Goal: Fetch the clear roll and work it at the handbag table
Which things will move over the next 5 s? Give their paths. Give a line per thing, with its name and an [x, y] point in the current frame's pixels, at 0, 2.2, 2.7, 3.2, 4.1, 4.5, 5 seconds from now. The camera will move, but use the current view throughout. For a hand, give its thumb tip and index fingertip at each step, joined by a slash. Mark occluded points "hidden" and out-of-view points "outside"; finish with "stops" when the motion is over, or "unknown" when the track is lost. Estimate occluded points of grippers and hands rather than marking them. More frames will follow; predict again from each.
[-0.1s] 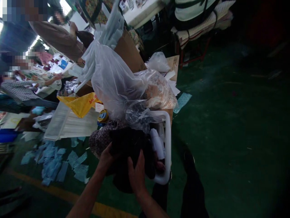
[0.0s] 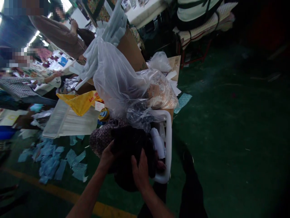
black cloth: [130, 154] [135, 157] [138, 155] [137, 155] [135, 157] [136, 155] [141, 151]
long wrapped stack of clear tape rolls: [157, 143] [157, 143] [157, 143] [157, 143] [157, 143] [157, 147] [137, 156]
left hand: [123, 150]/[119, 142] [125, 150]/[119, 139] [130, 147]/[124, 137] [126, 150]/[122, 138] [126, 148]/[122, 137] [126, 149]/[122, 138] [142, 144]/[131, 132]
right hand: [135, 158]/[141, 149] [197, 143]/[185, 138] [157, 131]/[157, 127] [151, 120]/[152, 120] unknown

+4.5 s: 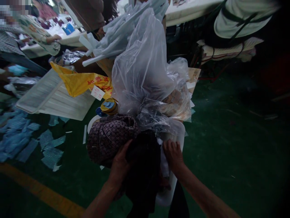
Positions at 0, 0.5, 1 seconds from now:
black cloth: [144, 168] [154, 166] hidden
long wrapped stack of clear tape rolls: [164, 161] [154, 177] hidden
left hand: [133, 157]/[130, 141] [158, 158]/[144, 138] unknown

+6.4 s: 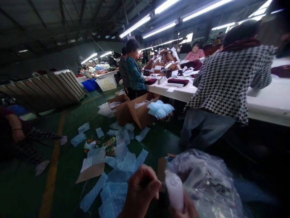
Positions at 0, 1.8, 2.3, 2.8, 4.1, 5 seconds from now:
long wrapped stack of clear tape rolls: [174, 191] hidden hidden [182, 72] [191, 72] [190, 72]

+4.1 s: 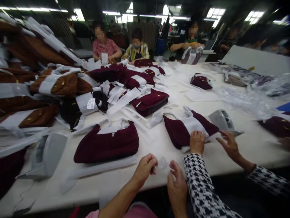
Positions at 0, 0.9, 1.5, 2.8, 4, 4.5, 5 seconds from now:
long wrapped stack of clear tape rolls: [162, 165] [154, 156] [155, 158] [154, 157] [156, 162] [153, 160] [163, 155]
single small clear tape roll: hidden hidden hidden hidden hidden [160, 162] [170, 155]
small black tape dispenser core: hidden [140, 157] hidden [145, 153] hidden hidden hidden
left hand: [157, 161]/[156, 166] [149, 159]/[150, 155] [152, 160]/[155, 162] [149, 145]/[148, 149] [156, 166]/[157, 154] [153, 162]/[154, 153] [160, 162]/[159, 147]
right hand: [169, 173]/[172, 162] [160, 160]/[157, 159] [163, 164]/[162, 163] [159, 164]/[157, 167] [159, 160]/[160, 157] [159, 160]/[161, 158] [166, 150]/[167, 149]

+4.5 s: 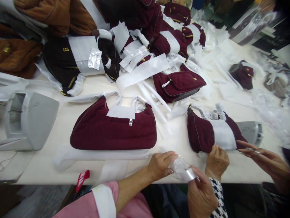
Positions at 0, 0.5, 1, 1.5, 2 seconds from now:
long wrapped stack of clear tape rolls: [178, 167] [188, 161] [182, 160] [177, 151] [170, 140]
single small clear tape roll: [189, 174] [216, 179] [196, 174] hidden hidden
left hand: [178, 170]/[179, 157] [182, 167]/[185, 150] [177, 158]/[184, 150] unknown
right hand: [190, 172]/[191, 170] [210, 170]/[206, 164] [214, 153]/[210, 153] [218, 148]/[221, 147] [198, 149]/[194, 147]

